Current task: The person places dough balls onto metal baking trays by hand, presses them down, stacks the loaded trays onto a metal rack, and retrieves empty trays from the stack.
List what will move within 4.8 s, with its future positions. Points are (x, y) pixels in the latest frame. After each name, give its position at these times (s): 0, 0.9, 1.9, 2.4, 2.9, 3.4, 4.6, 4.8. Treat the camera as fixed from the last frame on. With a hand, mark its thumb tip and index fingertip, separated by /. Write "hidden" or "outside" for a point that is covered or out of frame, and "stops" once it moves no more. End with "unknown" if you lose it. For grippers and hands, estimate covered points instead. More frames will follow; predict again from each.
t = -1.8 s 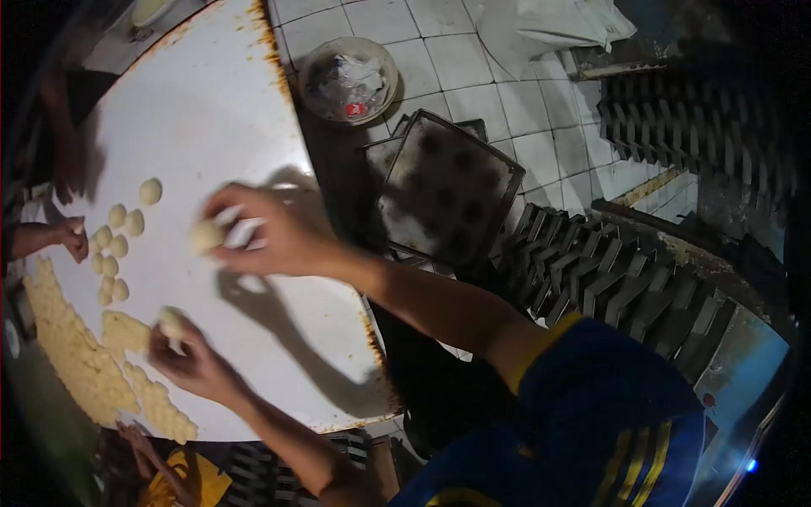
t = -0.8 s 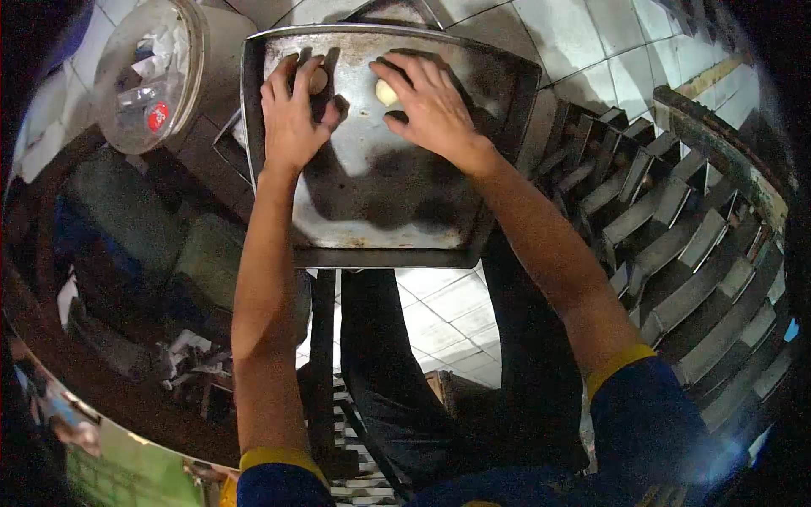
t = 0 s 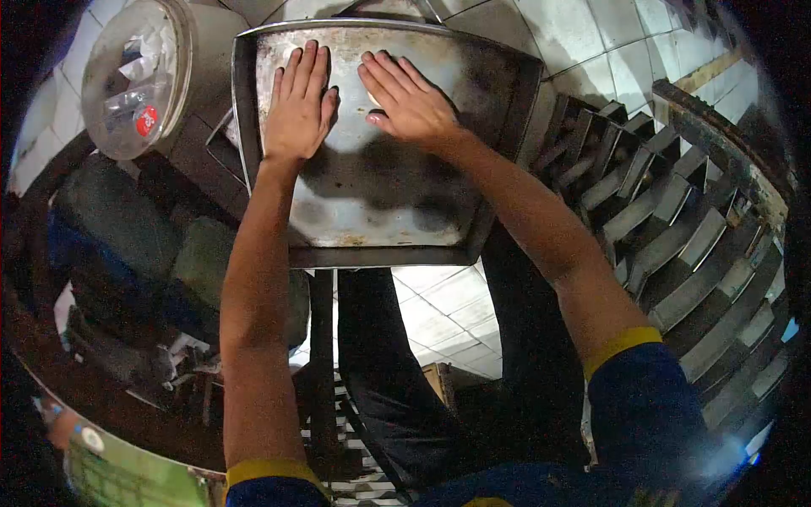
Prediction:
metal baking tray: (380, 142) (396, 135) (254, 424) (253, 452) (254, 439) stops
dough ball: (304, 79) (198, 456) stops
dough ball: (383, 89) (207, 463) stops
dough ball: hidden hidden (119, 447) (119, 447) (113, 429) (232, 488) (242, 472) (242, 467)
dough ball: hidden hidden (97, 439) (97, 439) (88, 416) (241, 504) (250, 496) (253, 484)
left hand: (332, 87)/(323, 45) (224, 230)/(209, 214) (253, 485)/(254, 482) (190, 495)/(179, 490) (119, 430)/(105, 431) (240, 492)/(225, 495) (254, 481)/(229, 483) (253, 477)/(229, 478)
right hand: (365, 117)/(361, 70) (544, 172)/(556, 156) (294, 506)/(291, 497) outside (97, 420)/(81, 415) (250, 502)/(231, 500) (251, 499)/(227, 489) (264, 483)/(238, 481)

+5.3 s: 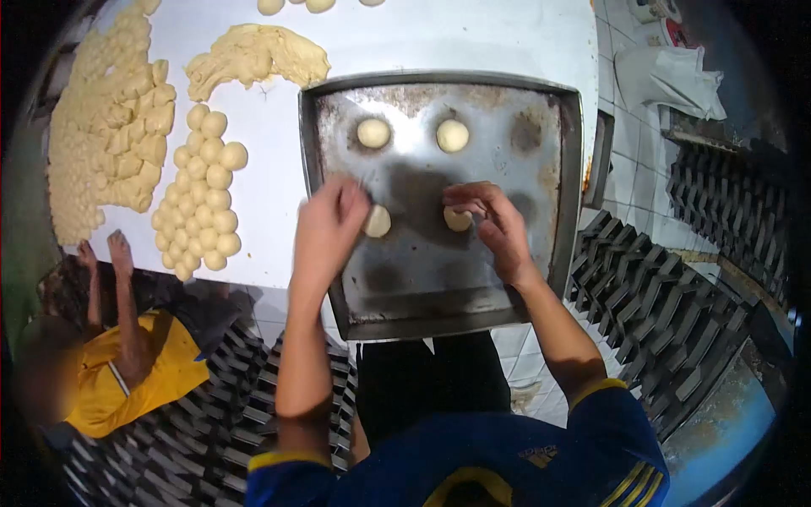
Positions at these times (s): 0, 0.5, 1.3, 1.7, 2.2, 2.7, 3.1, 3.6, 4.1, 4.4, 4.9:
dough ball: outside outside outside (529, 147) (536, 151) (545, 154) (524, 146) stops
dough ball: hidden outside outside (543, 210) (530, 219) (521, 217) stops
dough ball: outside outside outside outside outside outside outside outside (369, 86) (373, 213) (383, 286)
dough ball: hidden outside outside outside outside outside outside outside (465, 98) (489, 210) (453, 278)
left hand: (363, 196)/(350, 202) (227, 312)/(220, 282) outside (515, 154)/(547, 146) (532, 177)/(570, 162) (555, 164)/(584, 135) (536, 119)/(562, 82) outside outside (370, 233)/(375, 199) (384, 304)/(392, 284)
right hand: (470, 228)/(456, 195) outside outside (539, 223)/(553, 196) (517, 232)/(552, 199) (574, 232)/(576, 198) (583, 217)/(568, 189) outside outside (487, 223)/(483, 187) (457, 296)/(451, 271)

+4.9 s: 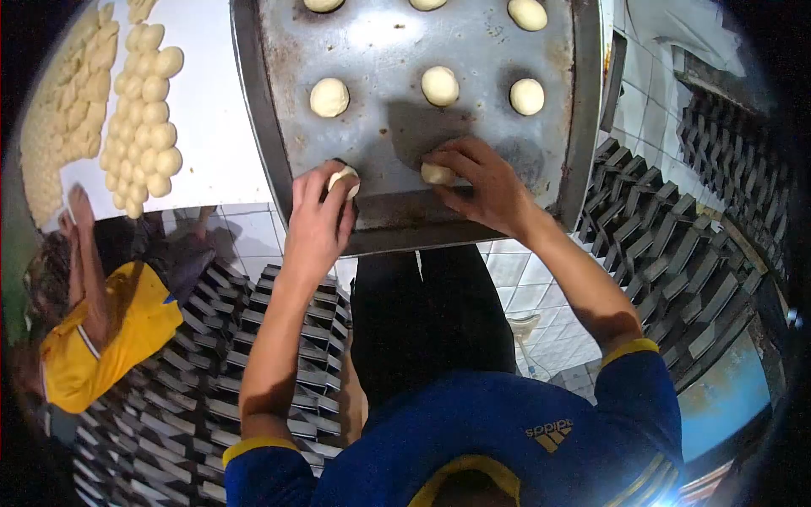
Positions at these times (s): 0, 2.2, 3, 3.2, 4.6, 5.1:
metal baking tray: (427, 89) (427, 89) (427, 89) (427, 89) (449, 95) (738, 337)
dough ball: hidden hidden (516, 181) (517, 184) (551, 220) (551, 220)
left hand: (345, 206)/(352, 175) (238, 110)/(236, 110) (241, 108)/(233, 105) (239, 109)/(232, 104) (274, 296)/(261, 234) (687, 417)/(722, 364)

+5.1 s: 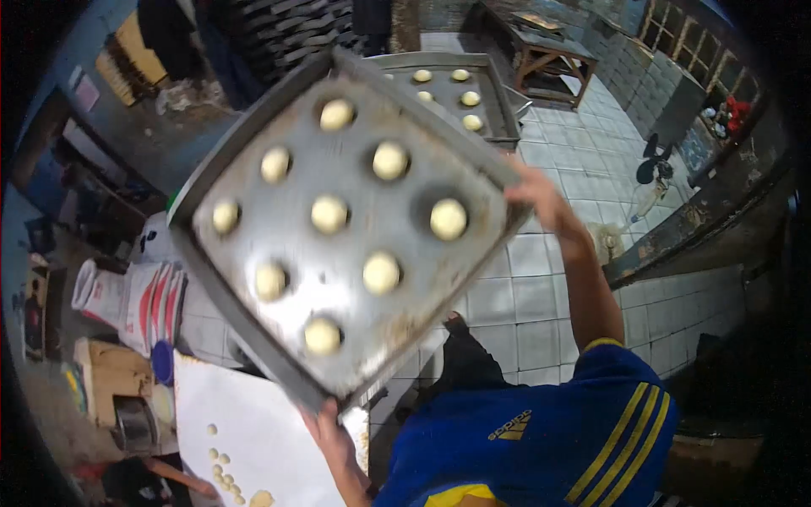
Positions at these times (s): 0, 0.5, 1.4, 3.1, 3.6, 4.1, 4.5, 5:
metal baking tray: (332, 218) (437, 87) hidden hidden (418, 95) stops
metal baking tray: hidden hidden hidden hidden hidden (290, 478) (286, 456) (292, 451)
left hand: (330, 403)/(299, 381) (428, 142)/(393, 135) (398, 464)/(388, 452) unknown
right hand: (509, 197)/(489, 159) (526, 77)/(515, 68) (419, 320)/(410, 321) unknown

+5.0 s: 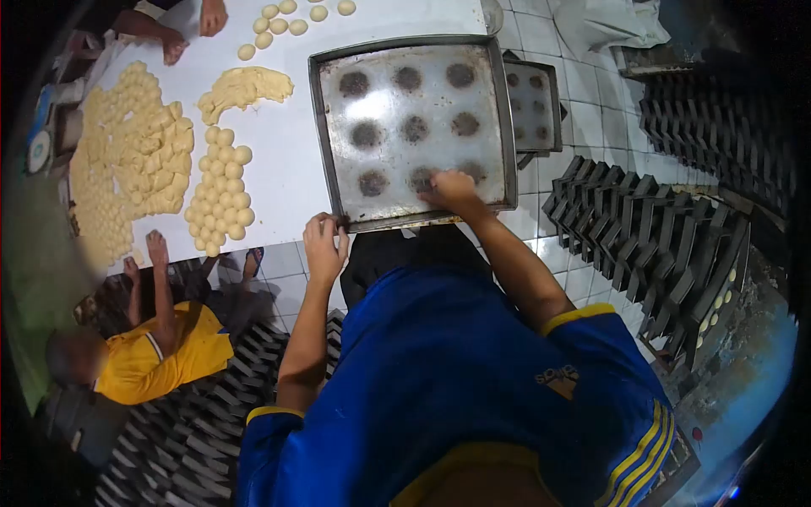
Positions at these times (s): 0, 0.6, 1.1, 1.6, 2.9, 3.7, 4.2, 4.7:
dough ball: (318, 13) (318, 13) (318, 13) (318, 13) (350, 6) (346, 87) stops
dough ball: (346, 8) (346, 8) (346, 8) (346, 8) outside (397, 77) stops
left hand: (343, 231)/(338, 219) (334, 168)/(331, 153) (433, 114)/(429, 94) (351, 213)/(331, 191) (346, 7)/outside (349, 94)/(350, 72) (359, 91)/(351, 64) (339, 72)/(332, 45)
right hand: (422, 195)/(436, 186) (583, 224)/(587, 226) (543, 286)/(537, 289) (527, 204)/(527, 195) outside (400, 90)/(393, 65) (387, 88)/(390, 58) (366, 55)/(364, 41)

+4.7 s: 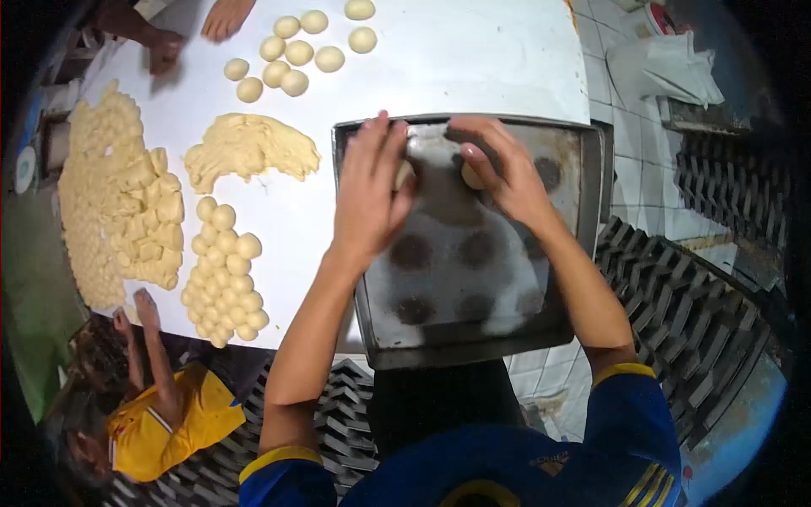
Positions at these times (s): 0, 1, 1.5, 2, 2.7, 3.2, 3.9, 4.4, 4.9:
dough ball: (329, 58) (410, 257) stops
dough ball: (362, 39) (491, 248) (478, 254) stops
dough ball: (276, 74) (276, 74) (276, 74) (276, 74) (276, 74) (268, 74) (562, 188) (575, 191) (578, 195)
dough ball: (294, 82) (294, 82) (294, 82) (294, 82) (294, 82) (287, 79) (561, 256) (558, 252) (567, 255)
left hand: (403, 169)/(397, 120) (407, 270)/(417, 241) (420, 278)/(427, 248) (427, 275)/(412, 238) (290, 123)/(262, 83) (277, 84)/(280, 54) (548, 195)/(572, 182) (558, 205)/(596, 188) (571, 199)/(597, 170)
right hand: (456, 154)/(451, 121) (489, 263)/(488, 233) (476, 283)/(481, 246) (481, 278)/(487, 228) (361, 129)/(359, 98) (281, 98)/(298, 68) (552, 266)/(569, 246) (541, 272)/(570, 240) (566, 264)/(572, 229)

